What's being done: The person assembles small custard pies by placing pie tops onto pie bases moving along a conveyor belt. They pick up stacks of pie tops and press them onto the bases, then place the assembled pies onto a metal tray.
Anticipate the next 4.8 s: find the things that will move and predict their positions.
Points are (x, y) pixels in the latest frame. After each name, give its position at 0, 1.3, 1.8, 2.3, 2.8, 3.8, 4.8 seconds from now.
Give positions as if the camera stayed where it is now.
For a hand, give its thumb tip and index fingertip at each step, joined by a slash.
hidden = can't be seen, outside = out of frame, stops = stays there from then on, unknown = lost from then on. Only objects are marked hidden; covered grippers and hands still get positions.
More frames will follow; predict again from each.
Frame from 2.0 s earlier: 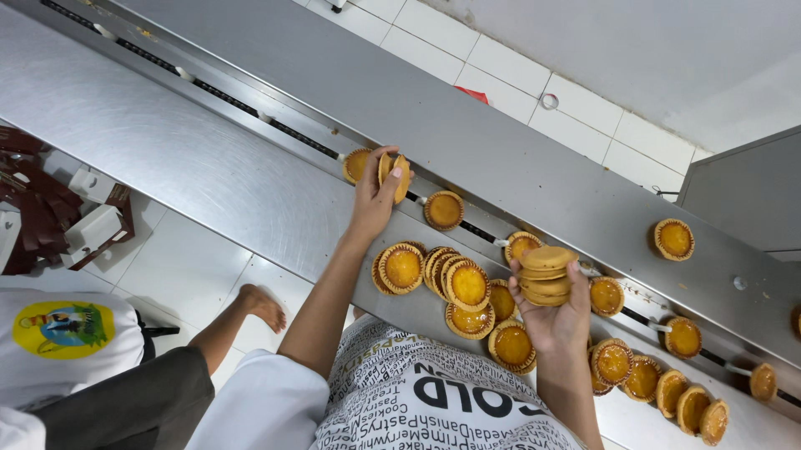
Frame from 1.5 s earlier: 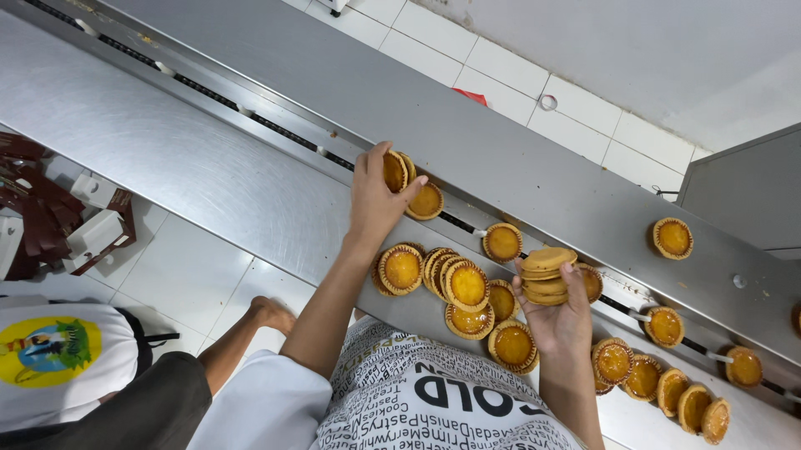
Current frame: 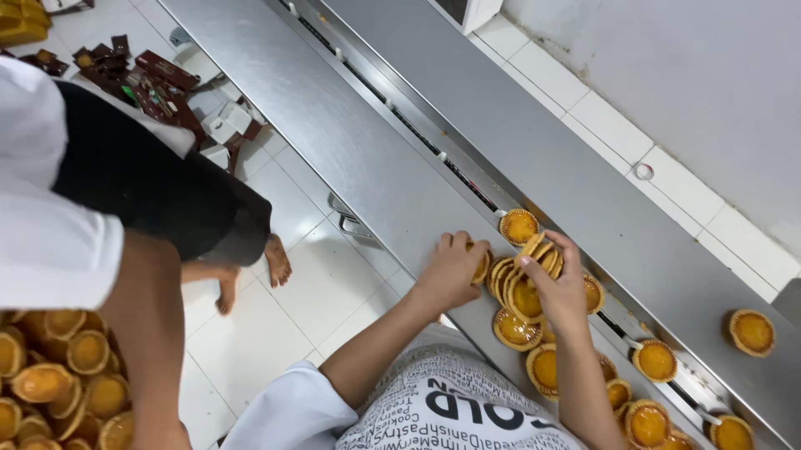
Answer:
thick stack of small custard pies: (541, 256) (565, 265) (577, 263) (597, 272) (540, 246) (491, 303) (493, 304)
pair of small custard pies: (479, 265) (506, 232) (415, 185) hidden hidden hidden hidden
short stack of small custard pies: (519, 291) (519, 291) (519, 291) (529, 312) (470, 261) (494, 211) (467, 203)
left hand: (475, 287)/(488, 248) (508, 252)/(511, 221) (440, 202)/(432, 164) (512, 335)/(542, 305) (465, 234)/(457, 230) (503, 228)/(485, 192) (468, 223)/(459, 183)
right hand: (524, 257)/(551, 233) (560, 252)/(568, 241) (590, 251)/(587, 239) (609, 261)/(615, 248) (514, 250)/(540, 236) (490, 324)/(485, 285) (487, 324)/(483, 281)

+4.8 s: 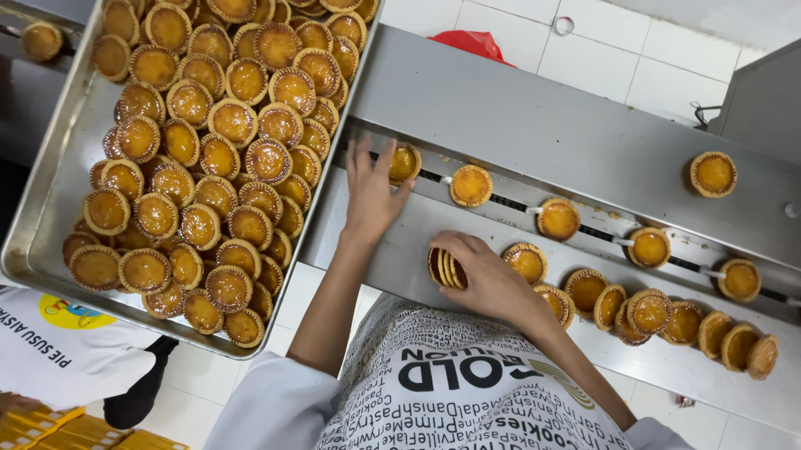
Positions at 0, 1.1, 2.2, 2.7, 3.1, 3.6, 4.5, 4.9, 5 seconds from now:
thick stack of small custard pies: (447, 266) (379, 160) (530, 225) (586, 262) (525, 312) (537, 320) (503, 266) (515, 262) (512, 265)
stack of small custard pies: hidden hidden hidden (502, 264) (497, 266) (541, 276) (445, 259) (460, 267) (468, 272)
left hand: (412, 184)/(392, 142) (281, 226)/(265, 203) (460, 272)/(474, 242) (492, 274)/(519, 240) (488, 288)/(506, 250) (515, 304)/(543, 263) (436, 287)/(447, 231) (456, 295)/(466, 242) (463, 300)/(471, 248)
right hand: (444, 289)/(432, 244) (349, 173)/(377, 127) (512, 219)/(552, 213) (552, 263)/(599, 251) (518, 317)/(535, 291) (547, 338)/(531, 297) (482, 275)/(504, 238) (495, 277)/(514, 232) (498, 283)/(507, 239)

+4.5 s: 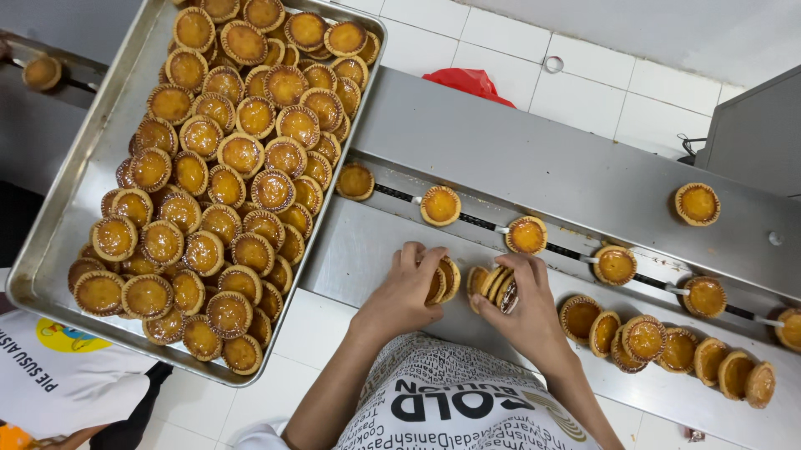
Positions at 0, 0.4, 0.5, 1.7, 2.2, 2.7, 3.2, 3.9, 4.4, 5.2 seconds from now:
thick stack of small custard pies: (498, 288) (510, 284) (507, 287) (537, 258) (539, 256) (535, 251) stops
stack of small custard pies: (442, 280) (457, 289) (465, 293) (388, 215) (389, 220) (393, 220) (391, 219) (394, 224) stops
left hand: (433, 308)/(444, 253) (452, 316)/(462, 264) (459, 321)/(467, 270) (366, 208)/(402, 187) (366, 210)/(406, 194) (369, 204)/(411, 198) (367, 203)/(409, 200) (366, 203)/(411, 201) (368, 205)/(414, 205) (374, 207)/(417, 205)
right hand: (477, 296)/(498, 260) (491, 298)/(508, 255) (493, 304)/(501, 262) (529, 257)/(565, 244) (535, 255)/(562, 241) (531, 251)/(559, 236) (517, 249)/(545, 231) (518, 246)/(545, 232) (518, 254)/(549, 233) (516, 256)/(550, 234)

